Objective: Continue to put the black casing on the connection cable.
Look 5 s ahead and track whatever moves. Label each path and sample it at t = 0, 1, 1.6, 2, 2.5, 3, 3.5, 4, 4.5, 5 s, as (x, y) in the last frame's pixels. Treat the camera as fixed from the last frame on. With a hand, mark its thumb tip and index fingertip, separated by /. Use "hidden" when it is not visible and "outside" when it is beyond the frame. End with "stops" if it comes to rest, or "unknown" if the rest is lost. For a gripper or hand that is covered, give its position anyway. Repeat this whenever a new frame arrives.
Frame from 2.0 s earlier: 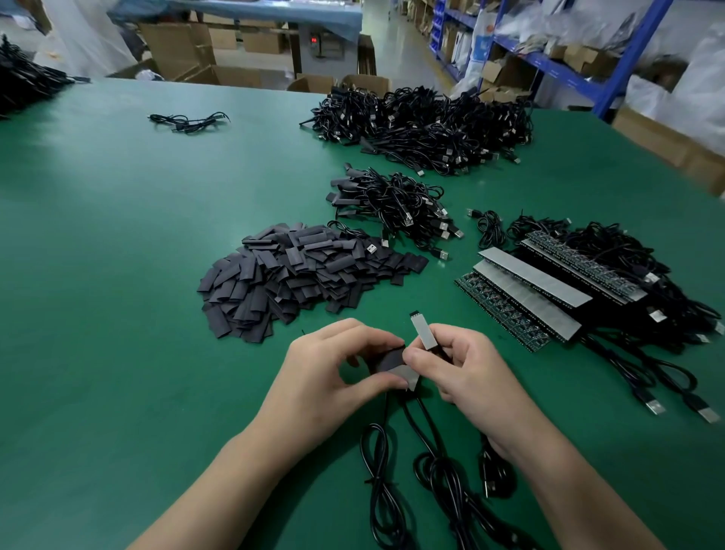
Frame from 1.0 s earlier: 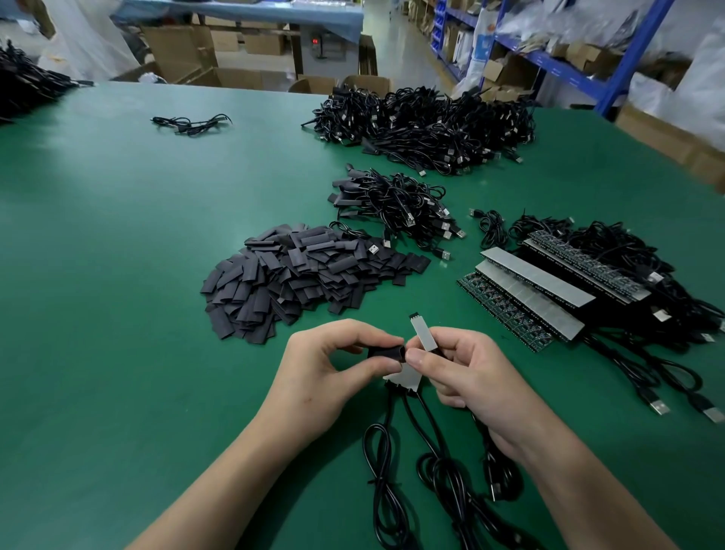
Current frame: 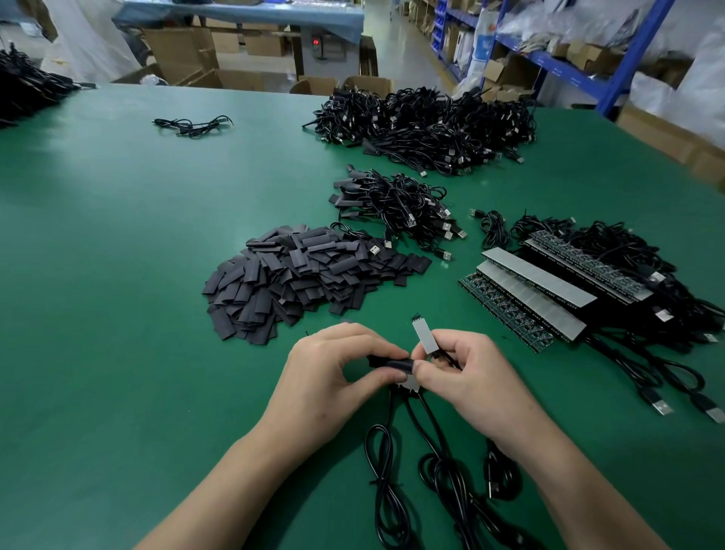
black USB cable with circuit board: (498, 467) (502, 462) (503, 465) (504, 470) (493, 450) (498, 450) (496, 447) (495, 445) (429, 350) (448, 368)
flat black casing sleeve: (391, 363) (372, 341) (372, 346) (377, 356) (373, 351) (377, 356) (383, 357) (387, 359) (390, 349) (377, 359)
left hand: (404, 371)/(404, 356) (382, 351)/(382, 336) (382, 355)/(383, 339) (387, 366)/(388, 347) (383, 360)/(384, 343) (390, 366)/(390, 349) (393, 359)/(390, 346) (399, 364)/(397, 350) (387, 340)/(398, 352) (395, 368)/(396, 347)
right hand: (415, 368)/(414, 368) (415, 349)/(421, 371) (411, 353)/(422, 381) (407, 361)/(416, 386) (413, 360)/(415, 365) (408, 361)/(409, 367) (410, 361)/(409, 364) (413, 361)/(411, 364) (418, 349)/(411, 345) (408, 369)/(408, 376)

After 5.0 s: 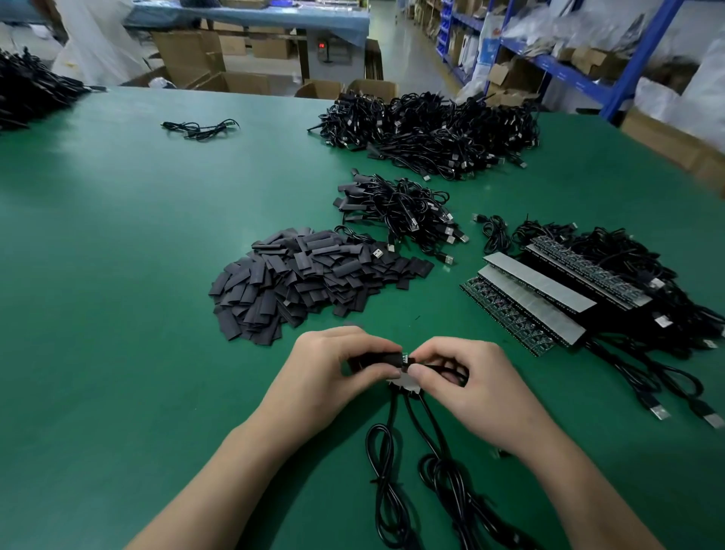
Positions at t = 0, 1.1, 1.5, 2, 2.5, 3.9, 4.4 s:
black USB cable with circuit board: (449, 371) (502, 451) (498, 450) (490, 450) (489, 454) stops
flat black casing sleeve: (379, 361) (395, 365) (399, 338) stops
left hand: (397, 370)/(398, 349) (407, 370)/(406, 347) (382, 339)/(382, 317) (383, 331)/(387, 307) (389, 337)/(389, 317) stops
right hand: (410, 371)/(409, 378) (410, 366)/(411, 382) (416, 352)/(405, 371) (416, 347)/(408, 367) (406, 356)/(399, 372) stops

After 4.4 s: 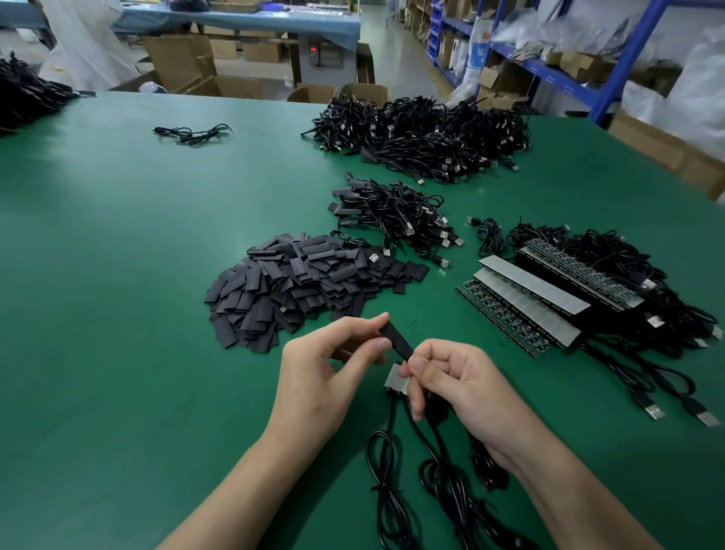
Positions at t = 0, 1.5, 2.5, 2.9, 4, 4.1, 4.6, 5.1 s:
black USB cable with circuit board: (485, 460) (473, 311) (396, 207) (396, 207) (396, 207) (396, 207) hidden hidden
black USB cable with circuit board: (451, 481) (451, 481) (442, 464) (438, 475) (434, 478) (434, 478) (461, 463) (510, 415)
black USB cable with circuit board: (428, 474) (428, 474) (423, 460) (418, 469) (414, 475) (416, 466) (430, 453) (458, 465)
black USB cable with circuit board: (384, 484) (384, 484) (367, 474) (365, 485) (367, 485) (373, 480) stops
flat black casing sleeve: (395, 339) (402, 274) hidden hidden hidden hidden hidden hidden
left hand: (383, 343)/(388, 318) (418, 387)/(397, 342) (394, 350)/(391, 349) (387, 336)/(391, 380) (382, 330)/(391, 383) (376, 327)/(381, 381) (368, 330)/(357, 349) (351, 265)/(341, 246)
right hand: (407, 357)/(402, 376) (451, 286)/(443, 287) (394, 351)/(395, 367) (383, 360)/(387, 377) (390, 361)/(398, 377) (395, 362)/(403, 379) (482, 294)/(466, 321) (517, 237)/(516, 292)

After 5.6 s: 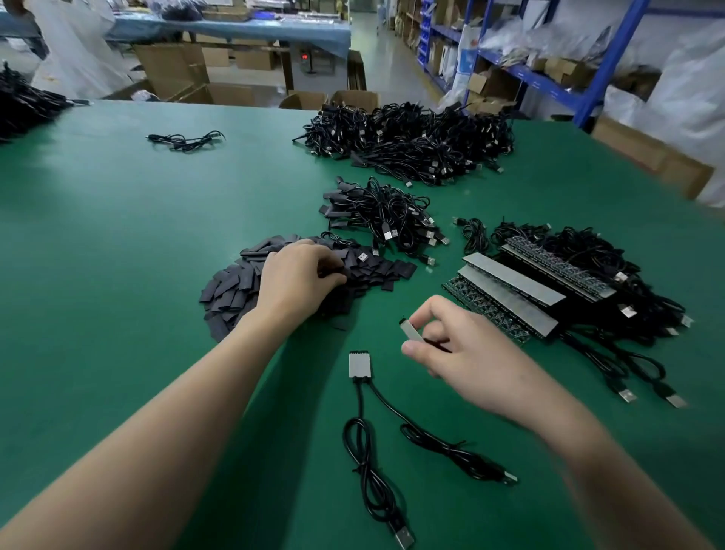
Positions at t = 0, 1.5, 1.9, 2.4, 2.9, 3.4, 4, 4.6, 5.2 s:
black USB cable with circuit board: (436, 346) (394, 355) (393, 361) (396, 361) (394, 364) (398, 364) (398, 366) (400, 368) (402, 348)
flat black casing sleeve: (331, 272) (366, 349) (370, 356) (369, 353) (371, 358) (376, 361) (376, 368) (379, 365) (378, 333)
left hand: (344, 274)/(340, 263) (372, 358)/(374, 341) (376, 364)/(379, 347) (373, 363)/(376, 344) (374, 364)/(375, 349) (380, 358)/(382, 351) (389, 369)/(388, 366) (386, 367)/(384, 354) (371, 343)/(362, 309)
right hand: (402, 340)/(409, 336) (395, 350)/(401, 359) (392, 357)/(398, 360) (399, 359)/(405, 364) (396, 359)/(394, 360) (399, 355)/(395, 366) (400, 356)/(396, 364) (397, 357)/(394, 368) (400, 350)/(392, 360)

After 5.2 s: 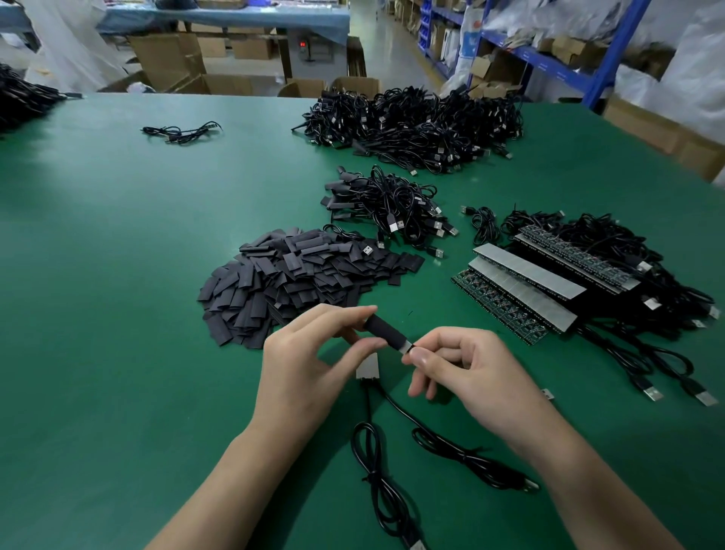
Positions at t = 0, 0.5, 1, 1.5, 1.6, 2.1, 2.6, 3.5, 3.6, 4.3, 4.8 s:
black USB cable with circuit board: (412, 348) (443, 395) (433, 349) (456, 365) (455, 365) (456, 365) (446, 382) (436, 358) (442, 365) (416, 138) (395, 196)
black USB cable with circuit board: (453, 451) (453, 451) (453, 451) (453, 451) (453, 451) (453, 451) (453, 451) (453, 451) (453, 451) (453, 455) (438, 439)
flat black casing sleeve: (386, 332) (387, 331) (380, 341) (377, 354) (378, 353) (389, 358) (389, 330) (383, 327) (374, 317) (380, 124) hidden
left hand: (379, 343)/(369, 306) (377, 337)/(372, 304) (384, 344)/(386, 336) (389, 360)/(391, 338) (389, 359)/(390, 337) (392, 361)/(395, 342) (381, 337)/(371, 306) (367, 322)/(369, 303) (359, 318)/(359, 303) (390, 392)/(374, 347) (392, 369)/(377, 329)
right hand: (410, 350)/(402, 361) (407, 346)/(401, 359) (413, 342)/(411, 337) (407, 355)/(407, 359) (408, 353)/(410, 364) (409, 353)/(412, 376) (417, 342)/(400, 358) (400, 347)/(394, 354) (403, 356)/(398, 347) (415, 134)/(408, 127) (372, 337)/(391, 366)

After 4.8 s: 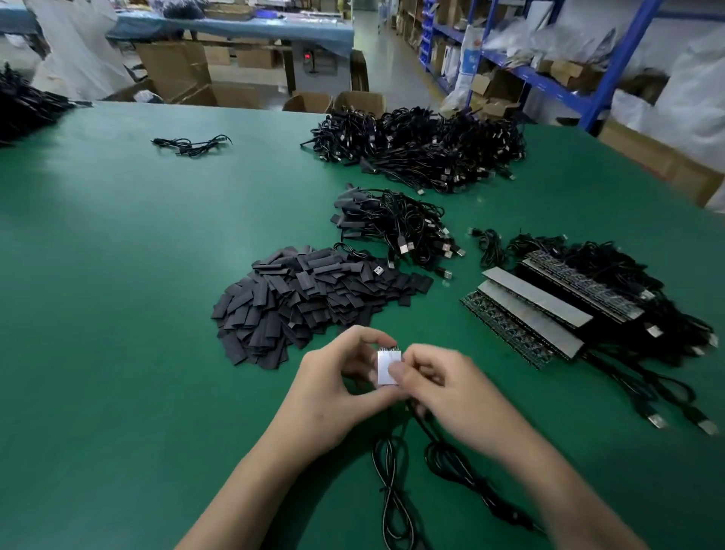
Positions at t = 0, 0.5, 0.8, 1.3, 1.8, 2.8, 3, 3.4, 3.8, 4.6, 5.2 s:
black USB cable with circuit board: (453, 465) (461, 484) (455, 486) (454, 491) (461, 463) (503, 464) stops
black USB cable with circuit board: (391, 488) (392, 504) (392, 504) (391, 509) (390, 489) (419, 384) (421, 395) (487, 438) (460, 376) (445, 354) (423, 381)
flat black casing sleeve: hidden hidden hidden hidden hidden (268, 330) (263, 333) (368, 334) (402, 376) (388, 357) (391, 371)
left hand: (407, 394)/(393, 354) (403, 354)/(394, 393) (396, 348)/(396, 393) (393, 350)/(394, 395) (383, 341)/(386, 372) (288, 322)/(268, 316) (275, 322)/(272, 314) (362, 337)/(370, 327) (416, 385)/(409, 360) (394, 365)/(394, 348) (398, 379)/(396, 363)
right hand: (389, 361)/(406, 390) (398, 376)/(400, 398) (396, 376)/(401, 398) (392, 379)/(399, 400) (410, 369)/(421, 360) (408, 384)/(415, 405) (415, 377)/(407, 397) (434, 357)/(451, 384) (418, 369)/(409, 377) (452, 348)/(443, 371) (425, 379)/(433, 405)

